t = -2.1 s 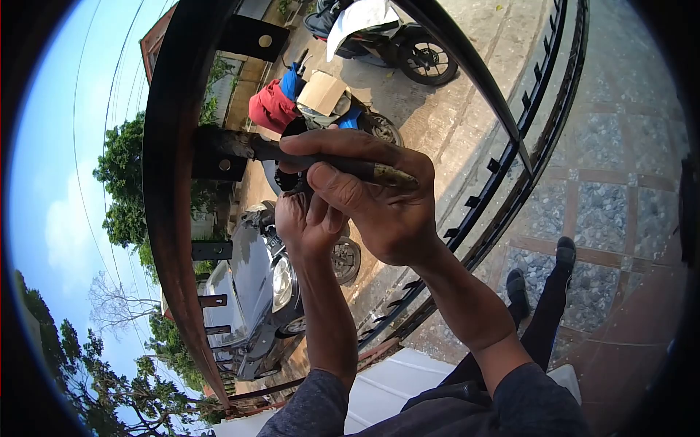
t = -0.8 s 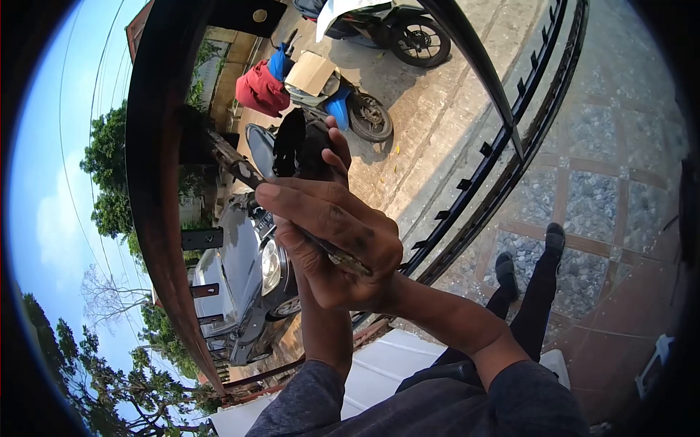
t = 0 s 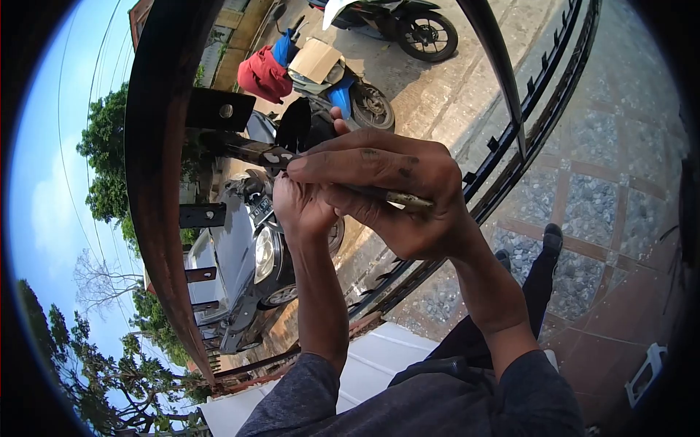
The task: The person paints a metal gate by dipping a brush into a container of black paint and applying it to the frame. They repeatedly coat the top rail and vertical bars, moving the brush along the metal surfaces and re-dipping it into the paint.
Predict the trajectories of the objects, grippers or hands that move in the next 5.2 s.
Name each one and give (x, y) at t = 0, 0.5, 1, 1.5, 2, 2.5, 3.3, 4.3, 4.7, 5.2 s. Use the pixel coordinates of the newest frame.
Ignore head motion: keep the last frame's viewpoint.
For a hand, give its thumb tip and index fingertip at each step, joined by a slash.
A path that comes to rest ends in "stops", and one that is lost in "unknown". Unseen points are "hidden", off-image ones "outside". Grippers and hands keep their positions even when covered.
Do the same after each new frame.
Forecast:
paintbrush with dark handle: (295, 166) (284, 106) (324, 120) (289, 147) (303, 135) (401, 35) outside (406, 404) outside outside
small cup of black paint: (304, 129) (291, 155) (297, 150) (307, 123) (297, 162) (302, 144) (360, 68) (378, 372) (314, 394) (311, 394)
left hand: (291, 138)/(321, 111) (277, 146)/(304, 120) (293, 150)/(308, 140) (295, 156)/(315, 141) (292, 164)/(304, 154) (288, 142)/(310, 118) (339, 64)/(369, 38) (349, 366)/(370, 353) (291, 385)/(304, 381) (291, 386)/(293, 378)
right hand: (330, 199)/(304, 173) (303, 175)/(287, 115) (365, 141)/(341, 102) (316, 162)/(301, 122) (344, 151)/(326, 118) (467, 63)/(434, 31) outside (442, 427)/(423, 392) outside outside

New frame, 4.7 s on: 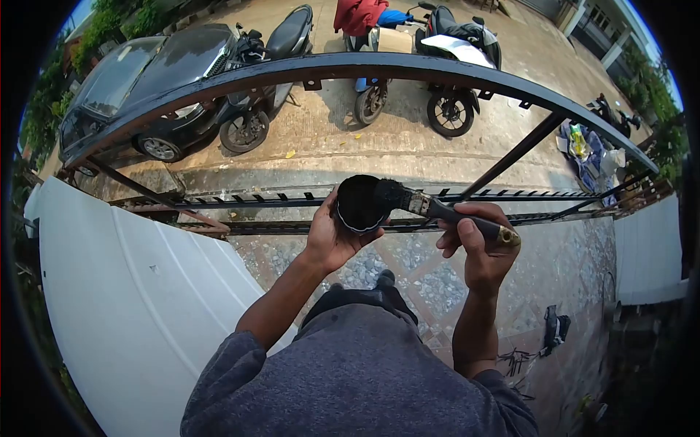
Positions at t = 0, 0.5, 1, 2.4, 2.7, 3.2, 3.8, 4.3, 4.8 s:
paintbrush with dark handle: (443, 213) (421, 199) (418, 176) (430, 102) (459, 109) (470, 107) (422, 104) (487, 113) (509, 126)
small cup of black paint: (362, 204) (373, 200) (377, 154) (394, 106) (400, 106) (413, 105) (383, 110) (391, 105) (403, 106)
left hand: (336, 188)/(373, 188) (341, 188)/(374, 180) (351, 148)/(381, 138) (375, 96)/(408, 95) (381, 97)/(413, 95) (395, 96)/(426, 98) (363, 101)/(394, 96) (374, 96)/(406, 96) (388, 93)/(418, 97)
right hand: (464, 219)/(461, 204) (421, 204)/(420, 193) (429, 201)/(425, 186) (445, 117)/(443, 102) (476, 127)/(474, 112) (479, 120)/(481, 107) (433, 119)/(433, 105) (498, 123)/(497, 113) (519, 141)/(520, 130)

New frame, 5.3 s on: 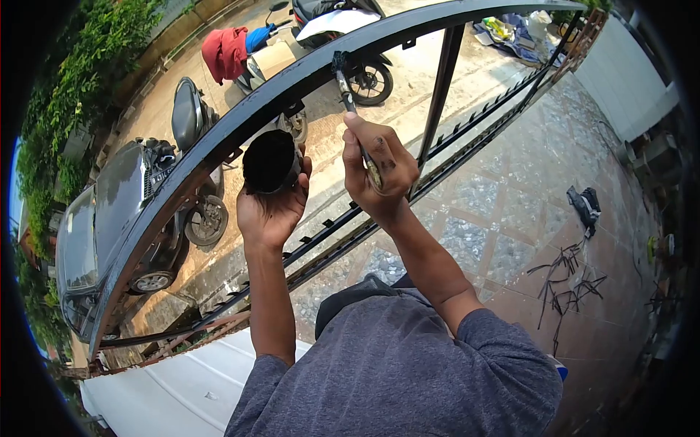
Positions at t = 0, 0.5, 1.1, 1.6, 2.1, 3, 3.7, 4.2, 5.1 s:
paintbrush with dark handle: (352, 111) (384, 108) (389, 88) (307, 169) (250, 221) (217, 202) (210, 202) (234, 167) (245, 211)
small cup of black paint: (272, 163) (266, 169) (266, 174) (255, 192) (255, 212) (227, 207) (227, 203) (226, 202) (224, 207)
left hand: (251, 160)/(283, 140) (247, 164)/(277, 146) (247, 172)/(275, 153) (235, 194)/(258, 175) (229, 213)/(252, 194) (209, 213)/(223, 191) (207, 204)/(226, 185) (206, 201)/(227, 183) (207, 209)/(224, 191)
right hand: (352, 132)/(351, 116) (377, 131)/(383, 110) (394, 102)/(387, 87) (327, 187)/(322, 168) (250, 224)/(248, 210) (236, 211)/(226, 194) (224, 210)/(219, 194) (249, 174)/(245, 158) (259, 233)/(243, 224)

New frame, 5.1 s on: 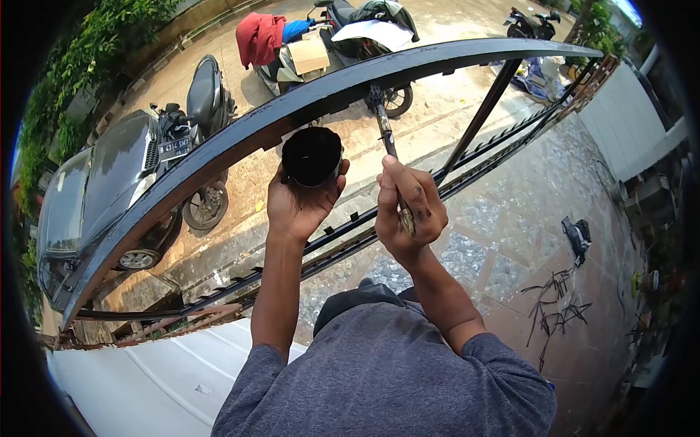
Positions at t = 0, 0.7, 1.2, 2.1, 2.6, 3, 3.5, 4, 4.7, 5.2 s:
paintbrush with dark handle: (388, 147) (381, 136) (460, 29) (340, 98) (344, 168) (336, 204) (329, 177) (325, 152) (324, 154) (412, 120)
small cup of black paint: (312, 157) (307, 165) (307, 168) (304, 176) (314, 188) (307, 185) (289, 171) (286, 173) (285, 172) (273, 175)
left hand: (287, 156)/(320, 139) (285, 163)/(316, 148) (284, 165)/(317, 149) (279, 175)/(309, 158) (282, 182)/(314, 169) (277, 183)/(306, 168) (260, 170)/(291, 150) (259, 173)/(291, 154) (260, 170)/(293, 151) (250, 172)/(283, 153)
right hand: (390, 176)/(391, 158) (392, 151)/(386, 132) (466, 9)/(456, 17) (354, 85)/(343, 85) (347, 164)/(346, 163) (349, 225)/(332, 208) (350, 199)/(342, 176) (345, 175)/(338, 151) (346, 173)/(338, 152) (423, 139)/(419, 119)

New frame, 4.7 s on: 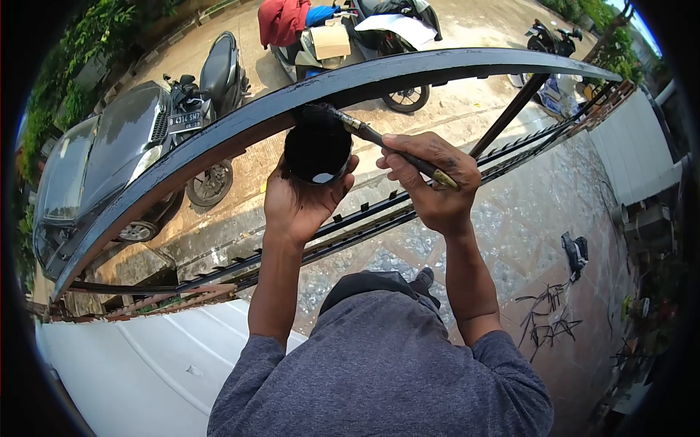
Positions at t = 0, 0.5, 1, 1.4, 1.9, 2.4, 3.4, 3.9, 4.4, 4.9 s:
paintbrush with dark handle: (374, 138) (462, 118) (476, 129) (546, 108) (579, 110) (565, 51) (487, 25) (354, 146) (342, 182) (349, 216)
small cup of black paint: (318, 153) (306, 154) (321, 155) (324, 154) (326, 154) (328, 160) (307, 180) (319, 178) (321, 183) (309, 171)
left hand: (291, 147)/(329, 132) (281, 148)/(319, 133) (296, 149)/(332, 133) (307, 149)/(337, 134) (313, 149)/(336, 134) (310, 157)/(336, 141) (276, 172)/(315, 162) (286, 166)/(325, 159) (289, 169)/(327, 162) (278, 159)/(312, 151)
right hand: (393, 160)/(390, 138) (470, 138)/(469, 118) (485, 147)/(486, 130) (542, 123)/(550, 110) (580, 116)/(580, 108) (571, 50)/(571, 50) (482, 1)/(489, 11) (359, 121)/(362, 126) (340, 178)/(341, 177) (366, 237)/(365, 217)

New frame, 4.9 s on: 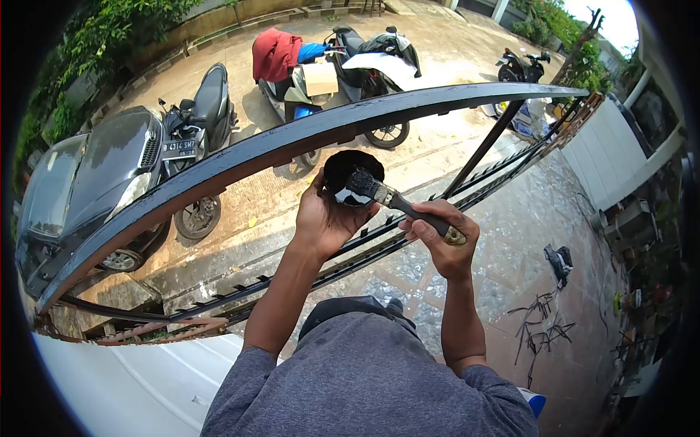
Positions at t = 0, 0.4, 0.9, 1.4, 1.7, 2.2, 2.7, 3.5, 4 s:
paintbrush with dark handle: (402, 205) (400, 174) (385, 166) (410, 154) (384, 167) (406, 155) (377, 170) (331, 101) (371, 75)
small cup of black paint: (353, 178) (343, 169) (338, 169) (332, 171) (327, 174) (321, 176) (315, 179) (306, 185) (310, 186)
left hand: (325, 168)/(357, 161) (320, 160)/(356, 154) (312, 163)/(349, 154) (308, 163)/(342, 154) (303, 167)/(338, 156) (296, 168)/(332, 159) (289, 167)/(324, 160) (280, 180)/(313, 168) (284, 177)/(318, 168)
right hand: (417, 221)/(416, 205) (417, 192)/(416, 172) (398, 183)/(394, 164) (422, 170)/(421, 153) (400, 185)/(397, 167) (418, 173)/(417, 156) (393, 188)/(391, 169) (346, 79)/(344, 85) (378, 52)/(377, 63)

